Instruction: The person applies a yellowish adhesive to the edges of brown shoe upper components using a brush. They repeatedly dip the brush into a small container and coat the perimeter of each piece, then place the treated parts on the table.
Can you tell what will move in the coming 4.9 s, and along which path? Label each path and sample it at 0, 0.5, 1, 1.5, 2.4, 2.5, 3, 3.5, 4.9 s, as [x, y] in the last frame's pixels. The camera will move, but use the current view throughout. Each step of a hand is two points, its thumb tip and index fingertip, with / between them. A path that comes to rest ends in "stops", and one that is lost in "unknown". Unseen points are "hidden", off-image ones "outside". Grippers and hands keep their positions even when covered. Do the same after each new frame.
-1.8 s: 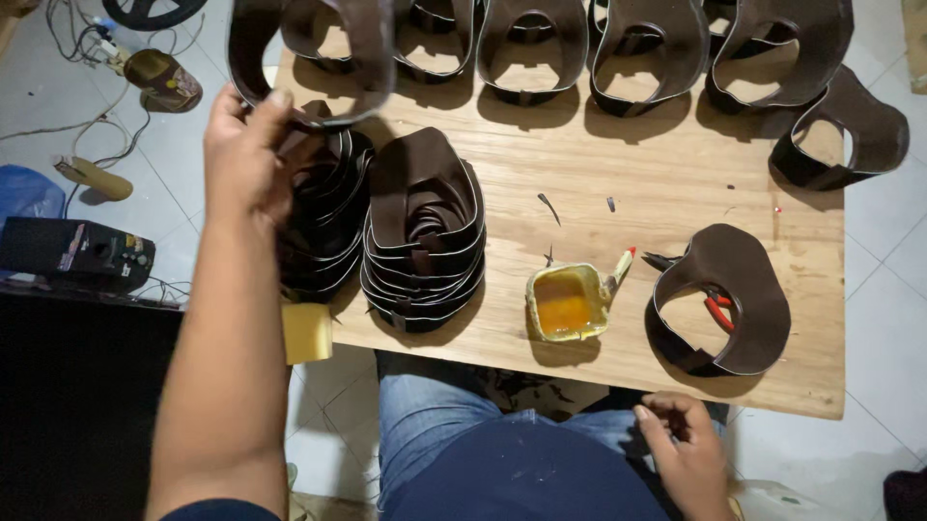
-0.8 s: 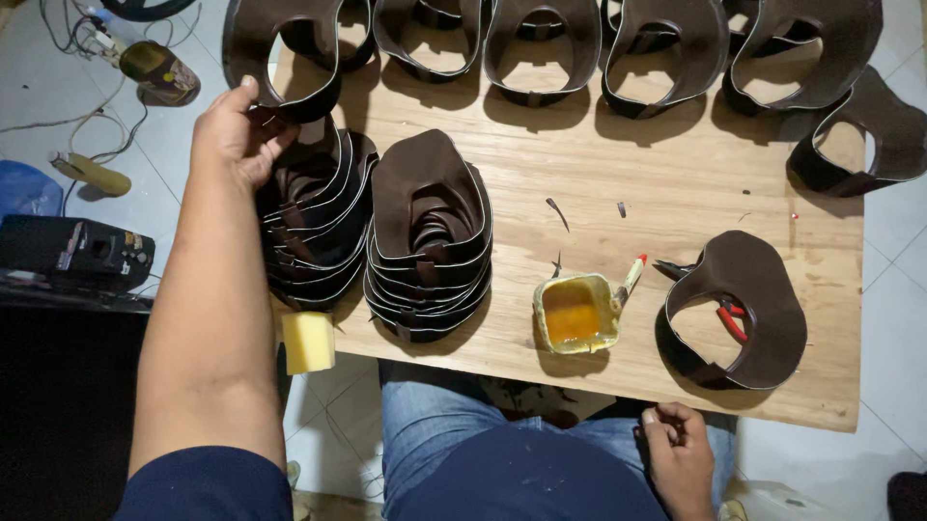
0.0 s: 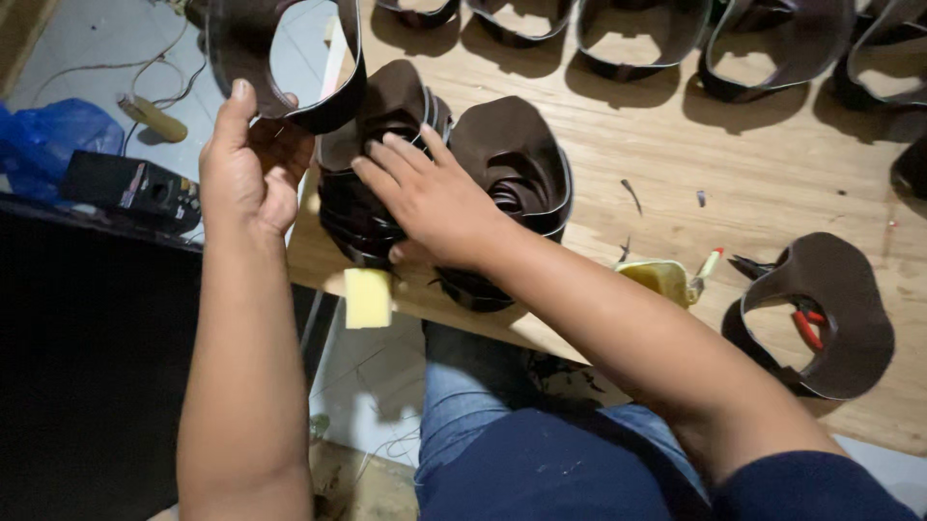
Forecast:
brown leather shoe upper: [285, 55] [221, 124] [303, 42] outside [420, 37] stops
brown leather shoe upper: [814, 318] [814, 318] [814, 318] [814, 318] [814, 318] [814, 323] [701, 268] [517, 389] [540, 337]
stack of brown shoe uppers: [377, 166] [383, 150] [365, 222] stops
glue brush with red tip: [702, 274] [702, 274] [702, 274] [702, 274] [702, 274] [702, 274] [702, 274] [702, 274] [741, 283]
left hand: [233, 64]/[269, 76] [182, 181]/[209, 170] [259, 68]/[274, 71] [371, 26]/[363, 14] [436, 186]/[431, 157] [472, 257]/[481, 234] [600, 367]/[619, 341] [638, 416]/[636, 396] [587, 337]/[562, 375]
right hand: [397, 261]/[353, 160] [378, 240]/[327, 129] [358, 294]/[322, 239] [537, 387]/[538, 343] [763, 389]/[803, 382] [759, 389]/[807, 367] [712, 432]/[722, 410] [616, 472]/[649, 429] [734, 260]/[717, 262]

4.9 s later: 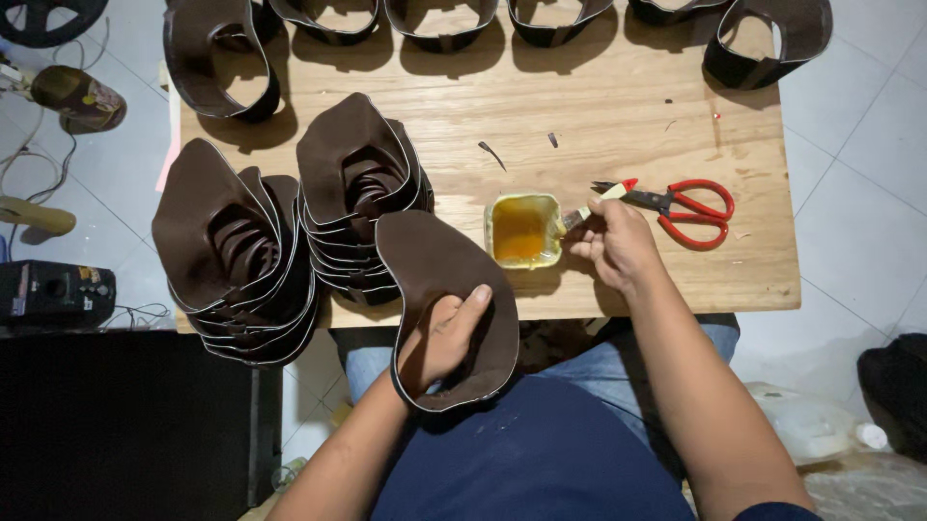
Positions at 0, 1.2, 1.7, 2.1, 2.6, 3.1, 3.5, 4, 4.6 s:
brown leather shoe upper: [446, 307] [436, 306] [432, 300] [435, 299] [410, 316] [430, 286] [439, 292] stops
glue brush with red tip: [598, 203] [524, 223] [530, 214] [535, 211] [553, 204] [575, 237] [580, 255] [583, 249] [577, 261]
left hand: [485, 293]/[479, 335] [470, 286]/[490, 316] [465, 286]/[482, 310] [458, 276]/[464, 295] [438, 285]/[456, 309] [469, 268]/[485, 296] [483, 272]/[492, 314] [483, 287]/[480, 305] [481, 283]/[489, 304]
right hand: [587, 183]/[575, 190] [516, 238]/[521, 233] [515, 215]/[517, 223] [518, 201]/[521, 207] [544, 182]/[544, 190] [554, 249]/[548, 227] [555, 263]/[550, 244] [551, 264]/[560, 240] [546, 270]/[555, 251]

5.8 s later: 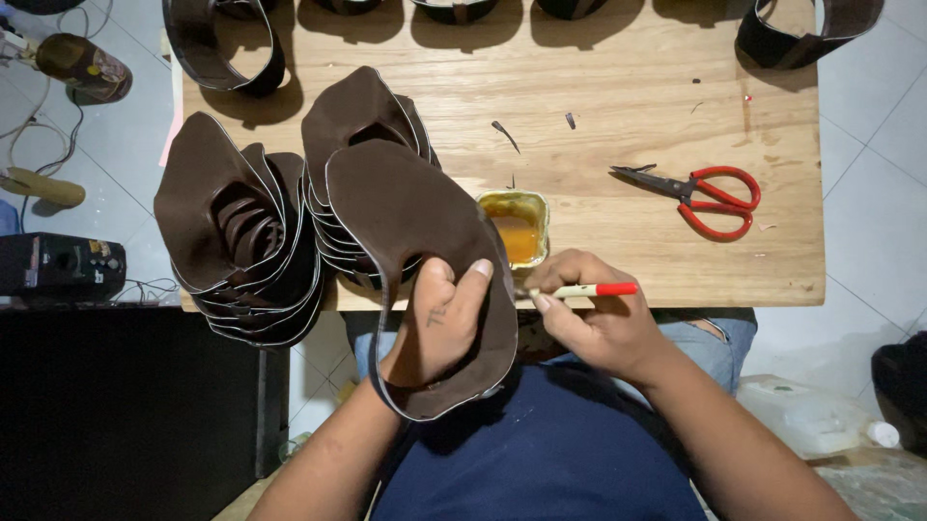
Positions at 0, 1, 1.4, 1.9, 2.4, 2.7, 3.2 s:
brown leather shoe upper: [429, 275] [425, 339] [423, 333] [384, 265] [424, 264] [426, 265] [431, 270]
glue brush with red tip: [577, 291] [534, 222] [551, 225] [594, 243] [569, 240] [561, 243] [560, 248]
left hand: [489, 265]/[486, 283] [448, 276]/[449, 260] [475, 300]/[485, 303] [451, 273]/[439, 301] [482, 285]/[492, 299] [480, 277]/[478, 269] [479, 278]/[481, 269]
right hand: [545, 302]/[551, 290] [524, 229]/[527, 214] [542, 236]/[546, 219] [585, 246]/[578, 239] [540, 255]/[545, 236] [535, 263]/[540, 245] [532, 265]/[538, 247]

